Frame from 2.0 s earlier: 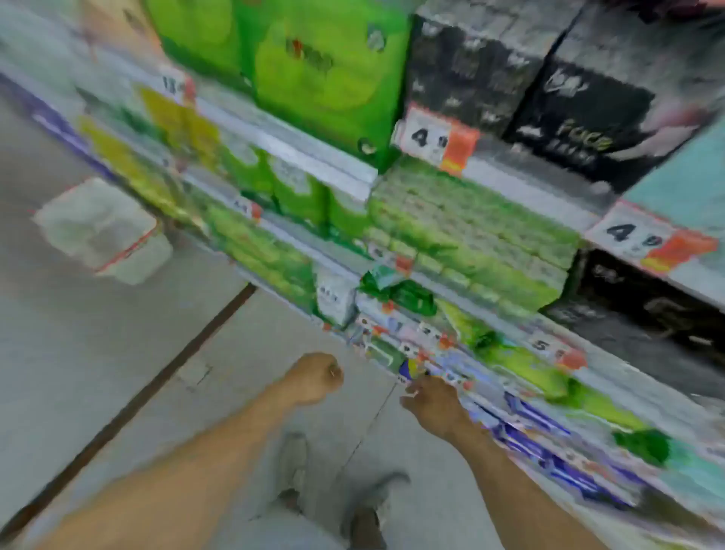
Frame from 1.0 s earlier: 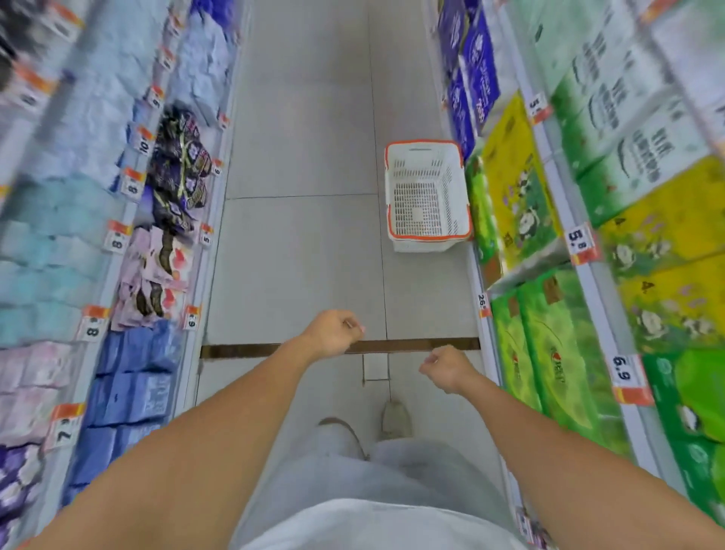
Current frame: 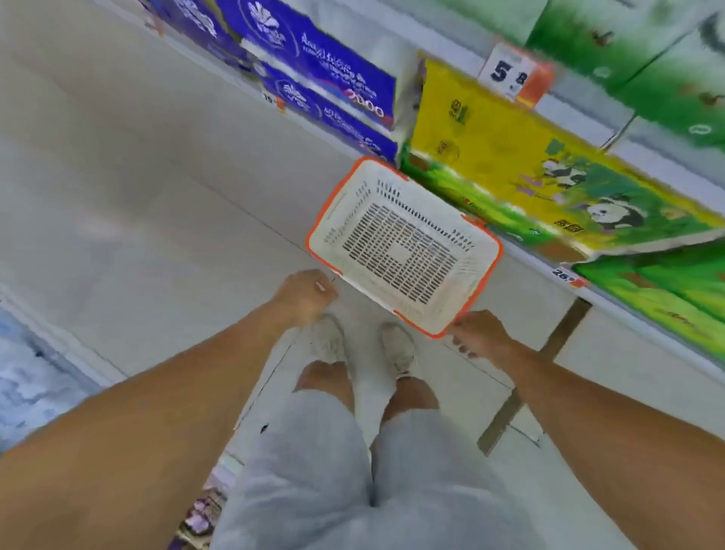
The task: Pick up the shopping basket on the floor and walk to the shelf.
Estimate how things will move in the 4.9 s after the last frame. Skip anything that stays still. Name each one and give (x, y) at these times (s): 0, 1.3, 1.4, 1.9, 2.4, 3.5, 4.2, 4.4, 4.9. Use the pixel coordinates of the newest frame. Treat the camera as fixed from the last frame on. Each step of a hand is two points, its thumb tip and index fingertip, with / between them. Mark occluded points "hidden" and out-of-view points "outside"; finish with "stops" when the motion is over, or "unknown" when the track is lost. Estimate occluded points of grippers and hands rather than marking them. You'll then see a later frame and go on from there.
white shopping basket with orange handles: (402, 247) outside outside outside outside outside outside outside outside
left hand: (335, 292)/(332, 294) (676, 409)/(648, 374) outside outside outside outside outside outside outside
right hand: (445, 329)/(452, 339) outside outside outside outside outside outside outside outside

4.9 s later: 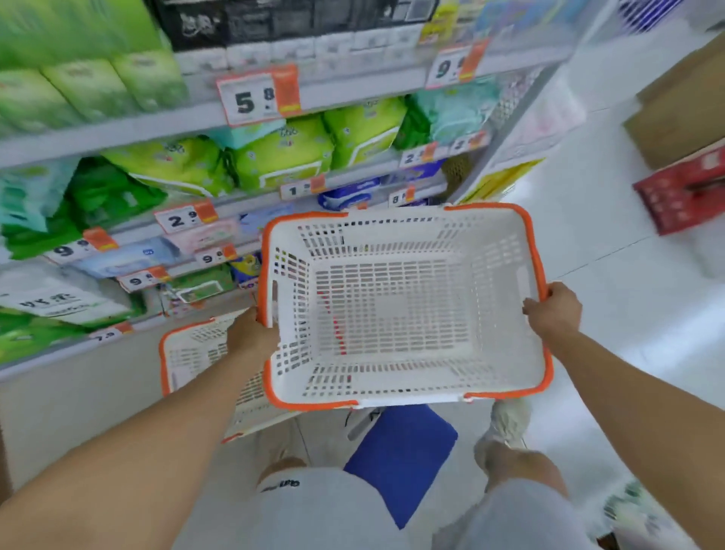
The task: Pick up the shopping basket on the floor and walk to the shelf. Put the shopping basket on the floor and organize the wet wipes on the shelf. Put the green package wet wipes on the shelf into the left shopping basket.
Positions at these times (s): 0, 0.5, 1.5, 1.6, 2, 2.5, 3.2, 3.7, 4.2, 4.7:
white shopping basket with orange handles: (406, 306) (416, 289) (398, 274) (396, 273) (395, 277) (404, 280) (358, 243) stops
white shopping basket with orange handles: (221, 369) (221, 369) (251, 356) (235, 351) (228, 351) (236, 333) (256, 272) stops
large lime-green wet wipes pack: hidden hidden hidden hidden hidden hidden (312, 201) (283, 157) (304, 176) (283, 257)
left hand: (276, 328)/(270, 321) (356, 327)/(346, 320) (343, 336)/(336, 321) (329, 322)/(324, 310) (323, 285)/(294, 281) (335, 294)/(333, 288) (309, 216)/(281, 202) (288, 182)/(247, 158) (290, 191)/(260, 166) (262, 270)/(242, 254)
right hand: (529, 305)/(534, 302) (479, 272)/(480, 266) (380, 329)/(360, 328) (381, 328)/(359, 329) (354, 321)/(343, 299) (327, 296)/(321, 283) (342, 218)/(346, 192) (297, 177)/(323, 129) (328, 187)/(347, 152) (299, 247)/(299, 223)

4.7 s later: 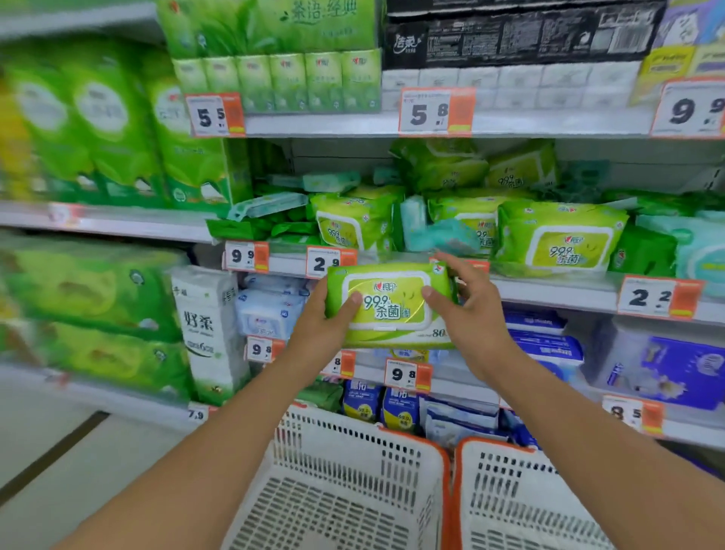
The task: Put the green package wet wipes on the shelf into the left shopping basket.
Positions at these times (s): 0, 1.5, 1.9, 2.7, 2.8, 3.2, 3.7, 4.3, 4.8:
large lime-green wet wipes pack: (391, 304) hidden hidden hidden hidden hidden hidden outside hidden
small teal wet wipes pack: (444, 237) (462, 285) (518, 349) hidden hidden hidden hidden (508, 549) hidden
large lime-green wet wipes pack: (561, 239) (561, 239) (561, 239) (560, 236) (559, 236) (543, 207) (440, 297) (289, 539) hidden
left hand: (358, 296)/(349, 277) (435, 269)/(432, 254) (480, 323)/(477, 323) (528, 227)/(484, 200) (528, 230)/(467, 202) (511, 218)/(494, 188) (404, 274)/(379, 246) (336, 394)/(320, 392) (658, 251)/(623, 225)
right hand: (417, 291)/(430, 255) (484, 286)/(490, 240) (524, 356)/(510, 354) (589, 235)/(603, 220) (587, 228)/(613, 211) (583, 209)/(610, 163) (476, 297)/(479, 251) (344, 415)/(346, 409) outside

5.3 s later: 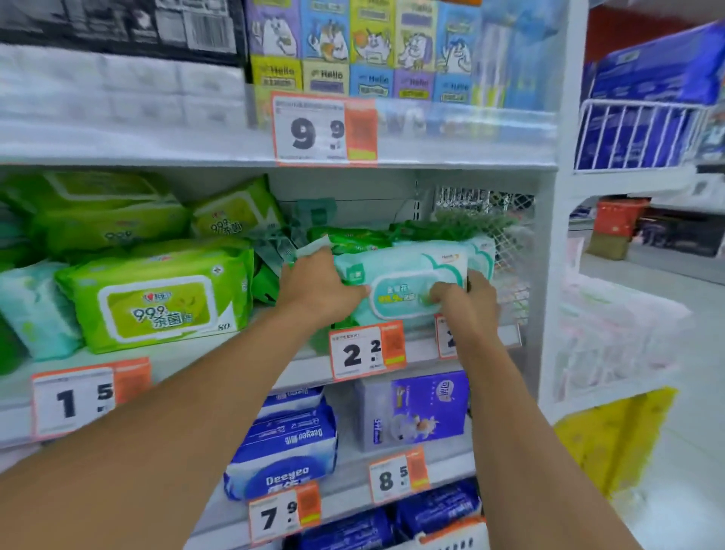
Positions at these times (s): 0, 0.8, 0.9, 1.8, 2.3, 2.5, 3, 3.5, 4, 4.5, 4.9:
large teal wet wipes pack: (402, 284) (378, 352) (373, 380) hidden hidden hidden hidden outside stops
small dark green wipes packet: hidden hidden hidden (282, 319) (226, 265) (82, 297) outside outside hidden hidden hidden
small dark green wipes packet: hidden hidden hidden (318, 289) (338, 293) (316, 317) (71, 549) outside outside outside outside
small dark green wipes packet: hidden hidden hidden hidden (321, 248) (263, 263) outside outside outside outside outside
left hand: (377, 286)/(344, 272) (306, 306)/(297, 269) (294, 346)/(299, 310) (297, 345)/(285, 289) (246, 255)/(248, 261) (166, 266)/(142, 277) outside outside outside outside outside
right hand: (431, 292)/(443, 279) (451, 325)/(442, 329) (448, 354)/(439, 357) (319, 307)/(354, 272) (350, 264)/(371, 251) (350, 292)/(362, 243) (118, 455)/(125, 436) outside outside outside (22, 477)/(26, 481)

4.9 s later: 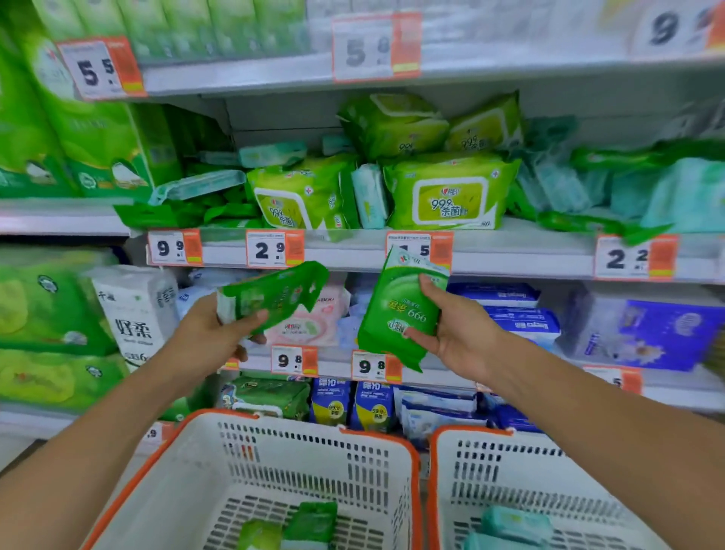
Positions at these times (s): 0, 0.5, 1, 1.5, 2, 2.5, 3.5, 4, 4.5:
small dark green wipes packet: (272, 295) (284, 281) (350, 322) (313, 304) hidden hidden hidden hidden hidden
small dark green wipes packet: (402, 306) (343, 396) (316, 520) (316, 520) hidden hidden hidden hidden hidden
large lime-green wet wipes pack: (450, 193) (450, 193) (450, 193) (450, 193) (450, 193) (451, 188) (327, 516) hidden hidden
small dark green wipes packet: (600, 227) (600, 227) (600, 227) (600, 227) (600, 227) (600, 227) (600, 227) (581, 220) (567, 195)
left hand: (271, 314)/(273, 303) (257, 298)/(270, 266) (271, 281)/(290, 273) (297, 332)/(309, 364) (383, 202)/(369, 196) (443, 211)/(406, 198) (349, 425)/(309, 453) (511, 245)/(510, 230) (583, 220)/(547, 156)
right hand: (416, 279)/(402, 287) (377, 368)/(389, 363) (380, 294)/(382, 293) (367, 301)/(372, 317) (454, 207)/(470, 187) (467, 202)/(479, 187) (361, 483)/(365, 453) (595, 223)/(626, 224) (605, 168)/(603, 201)

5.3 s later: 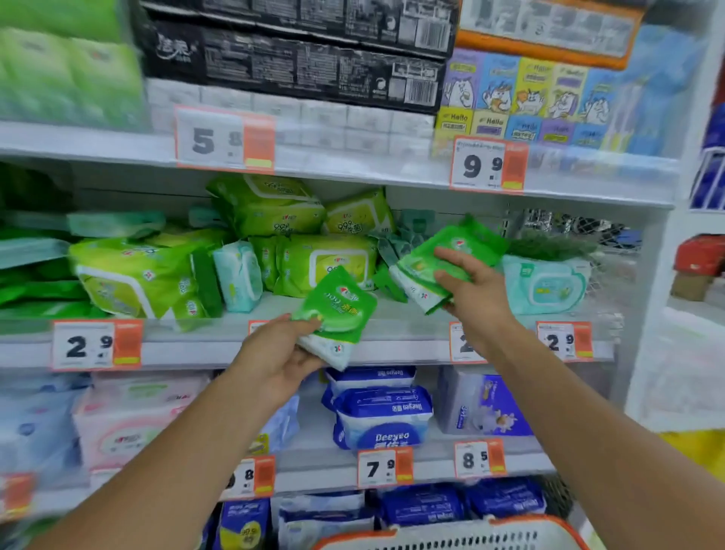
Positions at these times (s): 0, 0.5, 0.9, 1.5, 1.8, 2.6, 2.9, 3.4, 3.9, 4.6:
small dark green wipes packet: (334, 315) (176, 417) outside hidden hidden hidden hidden hidden hidden hidden
small dark green wipes packet: (447, 263) (294, 427) outside hidden hidden hidden hidden hidden hidden hidden
small dark green wipes packet: (544, 246) (544, 246) (544, 246) (544, 246) (544, 246) (501, 239) (519, 238) (404, 300) (288, 295) outside
large teal wet wipes pack: (546, 286) (546, 286) (546, 286) (546, 286) (546, 286) (546, 286) (546, 286) (479, 284) (395, 257) outside
left hand: (322, 330)/(320, 317) (151, 468)/(183, 413) outside (333, 317)/(332, 306) (438, 313)/(423, 320) (452, 314)/(431, 324) (448, 256)/(429, 302) (392, 289)/(387, 265) (268, 278)/(250, 265) outside
right hand: (432, 278)/(435, 251) (299, 448)/(296, 400) outside (379, 296)/(392, 282) (500, 265)/(558, 243) (480, 251)/(507, 250) (501, 270)/(521, 226) (464, 317)/(449, 249) (404, 309)/(407, 227) outside

